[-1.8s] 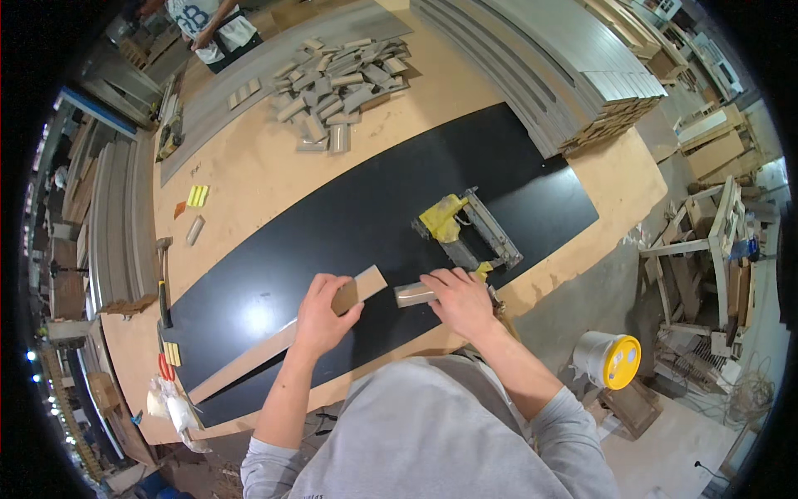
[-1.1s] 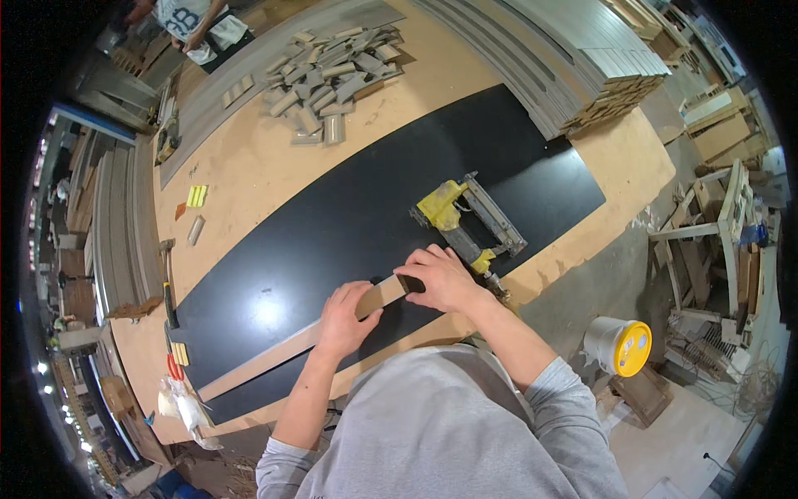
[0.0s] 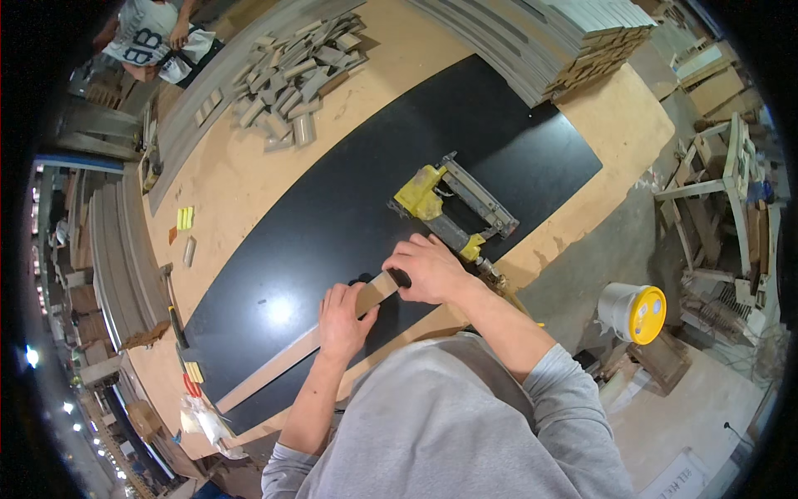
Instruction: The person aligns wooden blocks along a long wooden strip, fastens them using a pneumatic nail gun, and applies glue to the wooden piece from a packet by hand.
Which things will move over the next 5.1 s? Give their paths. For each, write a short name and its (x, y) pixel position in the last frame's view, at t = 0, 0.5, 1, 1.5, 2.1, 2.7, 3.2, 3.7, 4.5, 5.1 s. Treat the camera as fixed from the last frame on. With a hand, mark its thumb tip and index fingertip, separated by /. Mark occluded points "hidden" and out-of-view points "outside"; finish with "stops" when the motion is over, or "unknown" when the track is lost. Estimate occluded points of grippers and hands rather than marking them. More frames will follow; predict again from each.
yellow pneumatic nail gun: (450, 206) (450, 206) (450, 206) (450, 206) (450, 206) (450, 206) (438, 205) (420, 276) (425, 289) (436, 291)
right hand: (404, 289)/(390, 270) (405, 305)/(402, 284) (405, 310)/(403, 286) (408, 288)/(389, 263) (412, 291)/(398, 269) (407, 278)/(403, 253) (442, 222)/(429, 163) (420, 302)/(394, 263) (423, 315)/(396, 273) (426, 329)/(404, 273)

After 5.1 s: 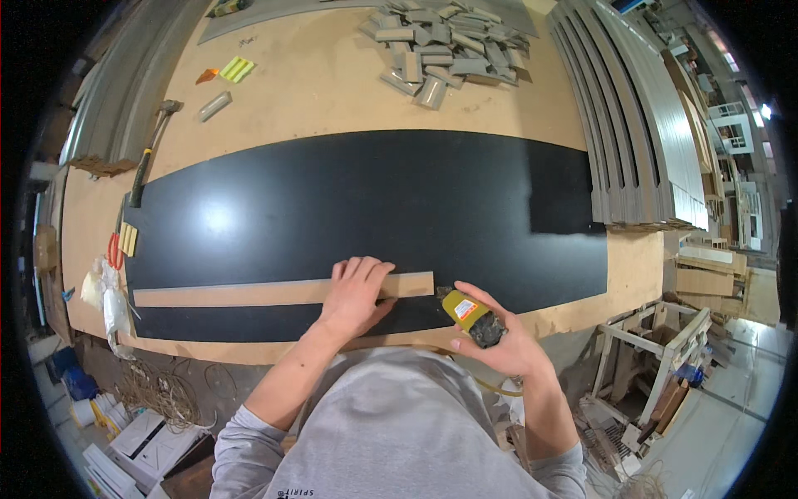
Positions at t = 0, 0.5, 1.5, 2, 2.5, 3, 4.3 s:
long gray and tan wooden strip: (282, 293) (287, 298) (287, 300) (286, 300) (285, 299) (283, 297) (289, 319)
yellow pneumatic nail gun: (473, 317) (429, 331) (422, 326) (423, 322) (424, 331) (457, 291) (503, 267)
left hand: (389, 301)/(393, 271) (387, 311)/(389, 280) (389, 312)/(386, 282) (389, 311)/(386, 281) (389, 308)/(386, 281) (389, 311)/(385, 272) (323, 329)/(308, 307)
right hand: (452, 346)/(455, 286) (413, 357)/(416, 295) (406, 348)/(408, 288) (405, 347)/(409, 282) (407, 356)/(410, 297) (437, 315)/(453, 257) (425, 327)/(430, 303)

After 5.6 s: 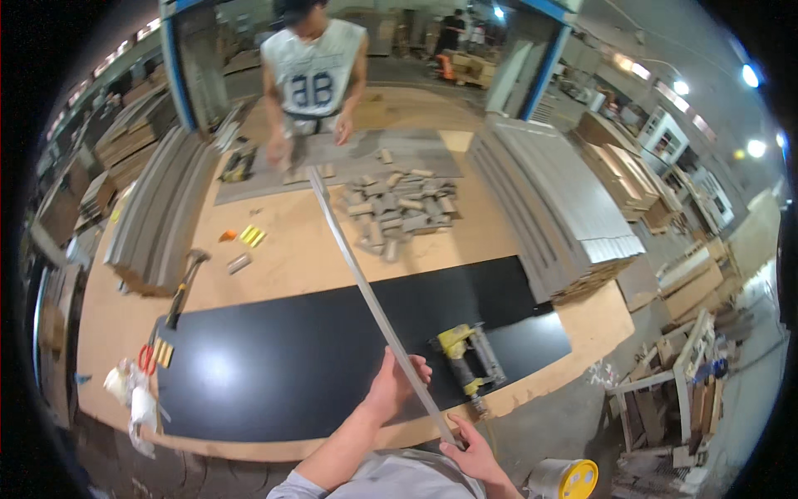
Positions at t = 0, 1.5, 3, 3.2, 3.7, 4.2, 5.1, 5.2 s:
yellow pneumatic nail gun: (469, 357) (469, 357) (470, 346) (484, 333) (497, 333) stops
left hand: (388, 349)/(415, 365) (383, 381)/(378, 367) (385, 377)/(380, 363) (385, 379)/(380, 364) (281, 382)/(274, 371) (262, 388)/(253, 375) stops
right hand: (440, 446)/(446, 422) (567, 274)/(571, 263) (460, 377)/(454, 359) (475, 362)/(472, 343) (369, 390)/(372, 371) (394, 249)/(403, 240) (364, 208)/(356, 216) (359, 210)/(352, 216)

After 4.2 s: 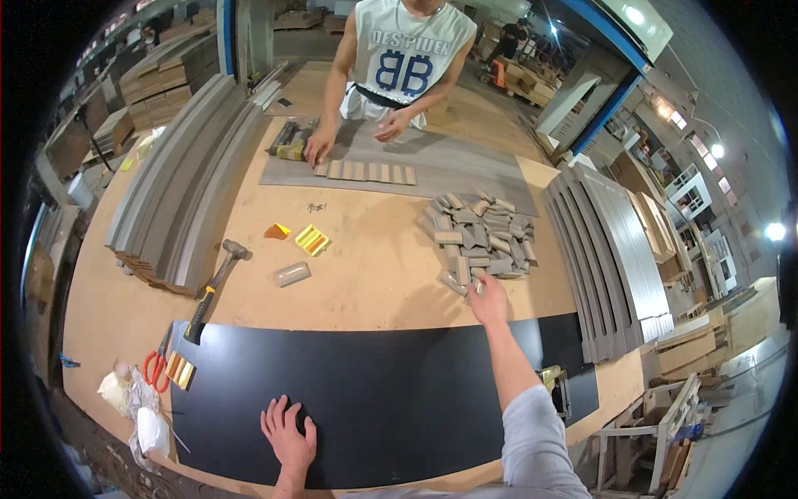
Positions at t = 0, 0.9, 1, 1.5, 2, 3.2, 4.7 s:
small flat gray block: hidden (441, 241) (426, 241) (401, 259) stops
long gray and tan wooden strip: hidden hidden hidden (133, 167) (143, 155) (331, 298) (383, 414)
small rounded wooden block: (471, 291) (471, 291) (471, 291) (471, 291) (471, 291) (471, 291) (474, 307)
left hand: (305, 423)/(296, 408) (306, 424)/(296, 410) (305, 423)/(295, 410) (230, 360)/(217, 342) (135, 240)/(115, 228) (379, 475)/(358, 447) (364, 435)/(352, 413)
right hand: (468, 287)/(477, 278) (448, 237)/(434, 242) (442, 237)/(428, 240) (363, 408)/(361, 389) (362, 416)/(360, 403) (353, 415)/(347, 396) (466, 320)/(481, 299)

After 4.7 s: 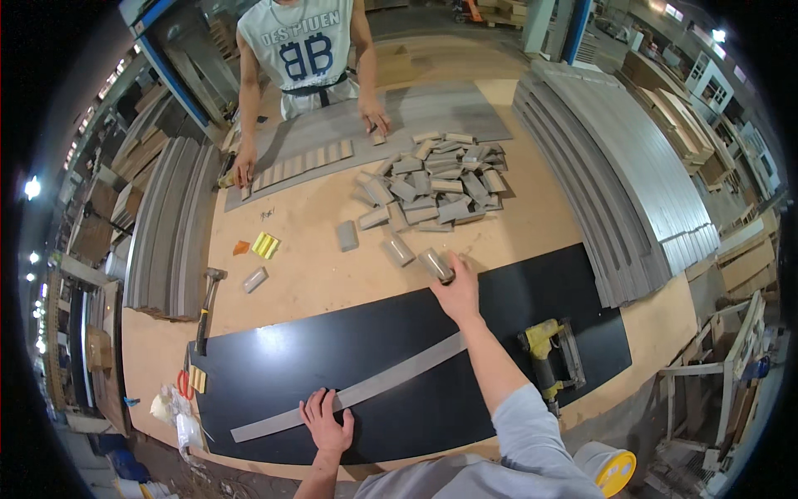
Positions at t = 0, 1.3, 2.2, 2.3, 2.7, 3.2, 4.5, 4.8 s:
long gray and tan wooden strip: (355, 393) (328, 422) (324, 424) (327, 428) (334, 436) stops
small rounded wooden block: (436, 266) (416, 445) (448, 420) (435, 422) hidden hidden hidden hidden
left hand: (347, 413)/(332, 394) (400, 425)/(411, 427) (394, 419)/(386, 404) (401, 427)/(392, 411) (412, 435)/(408, 414) (406, 435)/(404, 414) (408, 429)/(407, 409) (407, 428)/(407, 408)
right hand: (436, 281)/(451, 254) (421, 453)/(417, 435) (468, 425)/(469, 404) (457, 426)/(458, 405) (448, 427)/(447, 405) (444, 427)/(442, 407) (432, 428)/(437, 417) (440, 428)/(441, 417)

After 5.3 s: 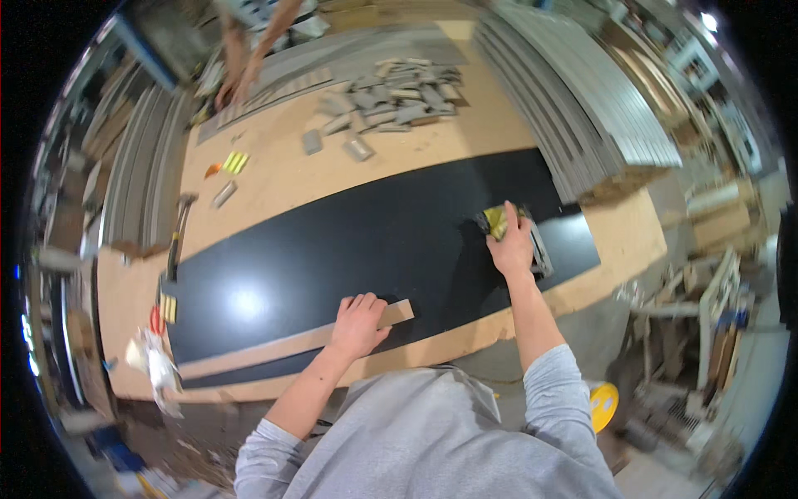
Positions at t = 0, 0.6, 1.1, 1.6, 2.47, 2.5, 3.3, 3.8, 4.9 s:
yellow pneumatic nail gun: (514, 235) (442, 299) (434, 304) (439, 315) (417, 330) (414, 330) (412, 334) (428, 317) (480, 261)
left hand: (388, 330)/(385, 309) (396, 327)/(392, 310) (401, 326)/(396, 309) (396, 323)/(395, 308) (390, 335)/(380, 316) (390, 336)/(380, 317) (392, 336)/(381, 318) (389, 333)/(378, 311) (376, 341)/(373, 322)
right hand: (492, 239)/(508, 204) (440, 317)/(423, 279) (428, 323)/(411, 283) (434, 337)/(419, 297) (411, 353)/(402, 309) (408, 353)/(398, 309) (402, 357)/(392, 312) (414, 340)/(413, 296) (419, 328)/(412, 296)

